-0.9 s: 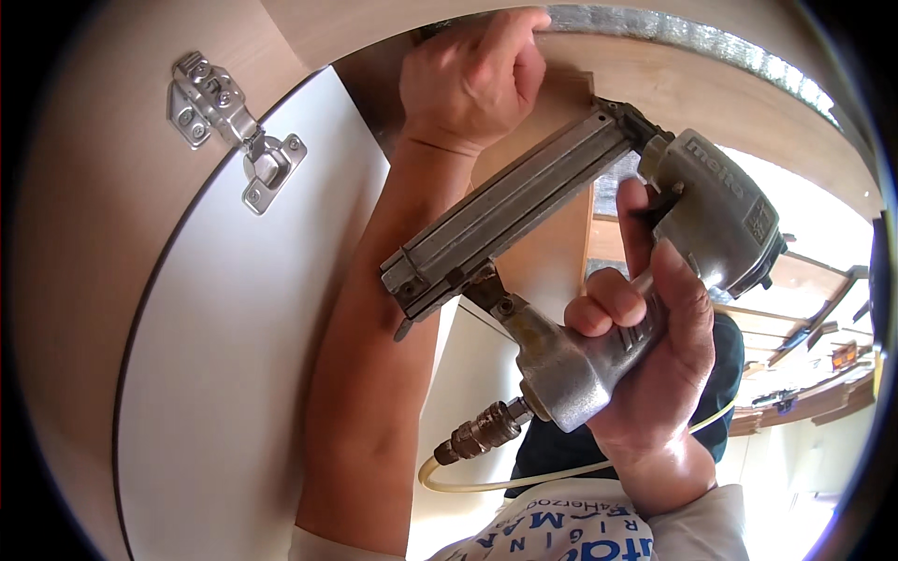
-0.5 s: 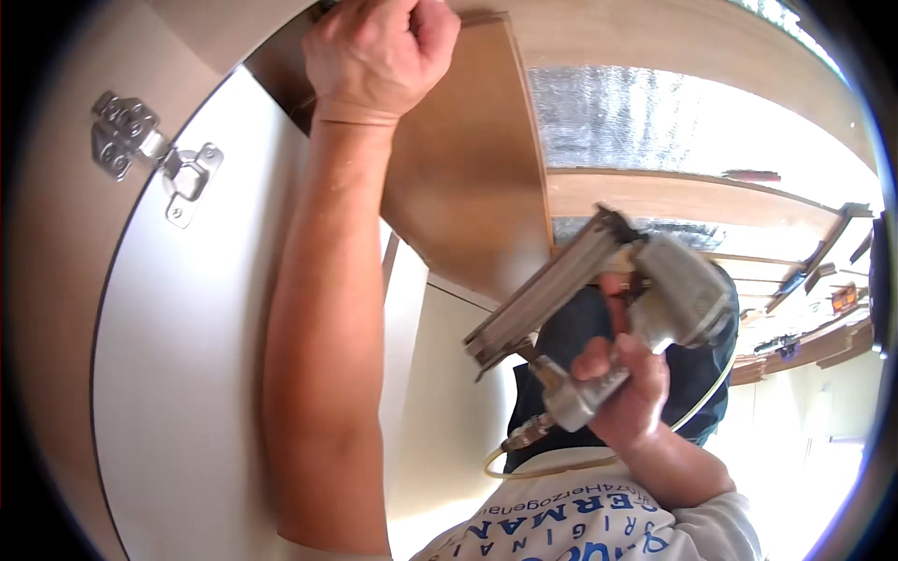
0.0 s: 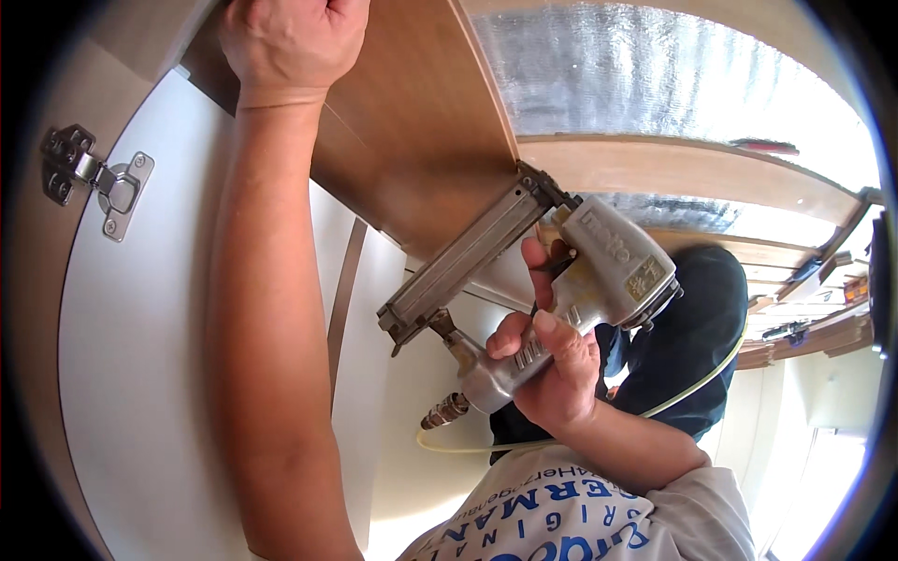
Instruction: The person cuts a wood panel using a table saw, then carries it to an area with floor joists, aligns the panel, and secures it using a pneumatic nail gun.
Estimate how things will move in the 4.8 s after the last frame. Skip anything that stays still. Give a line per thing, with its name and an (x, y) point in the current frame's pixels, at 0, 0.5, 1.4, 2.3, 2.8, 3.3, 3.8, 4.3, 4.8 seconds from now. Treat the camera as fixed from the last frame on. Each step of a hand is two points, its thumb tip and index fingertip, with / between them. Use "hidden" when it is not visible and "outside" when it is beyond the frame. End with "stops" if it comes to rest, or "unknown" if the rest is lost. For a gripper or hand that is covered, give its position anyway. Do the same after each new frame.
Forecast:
silver pneumatic nail gun: (547, 280) (538, 284) (543, 287) (586, 308) (554, 298) (649, 355) (791, 391) (637, 414) (804, 440)
left hand: outside outside (570, 84)/(590, 73) (573, 78)/(590, 67) (570, 78)/(588, 66) (556, 70)/(578, 54) (490, 230)/(479, 214) (496, 229)/(479, 204) (517, 240)/(507, 211)
right hand: (544, 322)/(552, 249) (540, 313)/(547, 254) (539, 298)/(519, 283) (595, 327)/(569, 294) (557, 317)/(536, 273) (697, 380)/(669, 329) (815, 410)/(807, 412) (642, 423)/(637, 398) (813, 453)/(806, 457)

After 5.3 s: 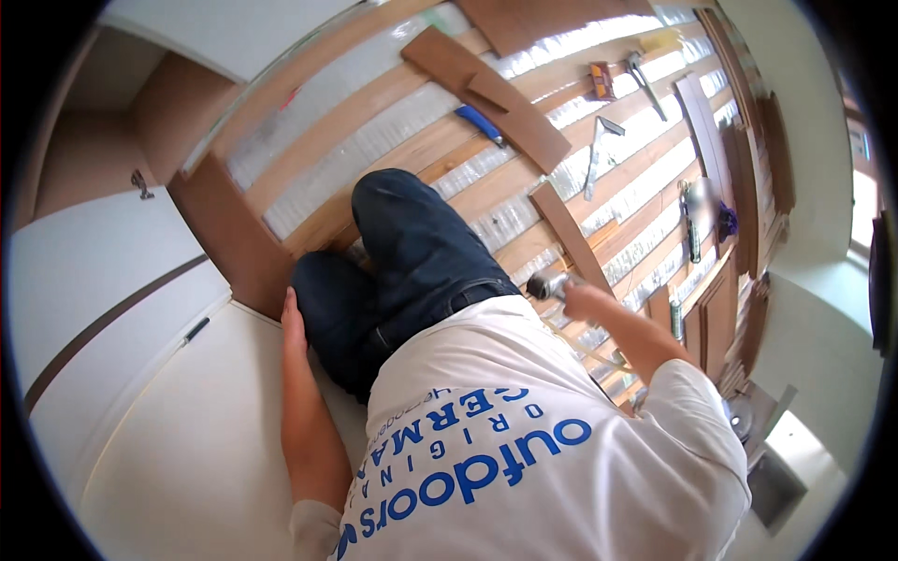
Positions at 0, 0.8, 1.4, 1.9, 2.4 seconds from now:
silver pneumatic nail gun: (550, 286) (653, 246) (628, 214) (631, 223) (628, 228)
small brown wood offcut: (488, 93) (488, 93) (488, 93) (488, 93) (524, 109)
left hand: (287, 288)/(298, 290) (308, 296)/(303, 289) (284, 399)/(271, 390) (449, 89)/(456, 71) (525, 116)/(535, 95)
right hand: (573, 309)/(572, 289) (648, 250)/(651, 231) (620, 227)/(628, 206) (622, 238)/(629, 218) (621, 241)/(628, 221)

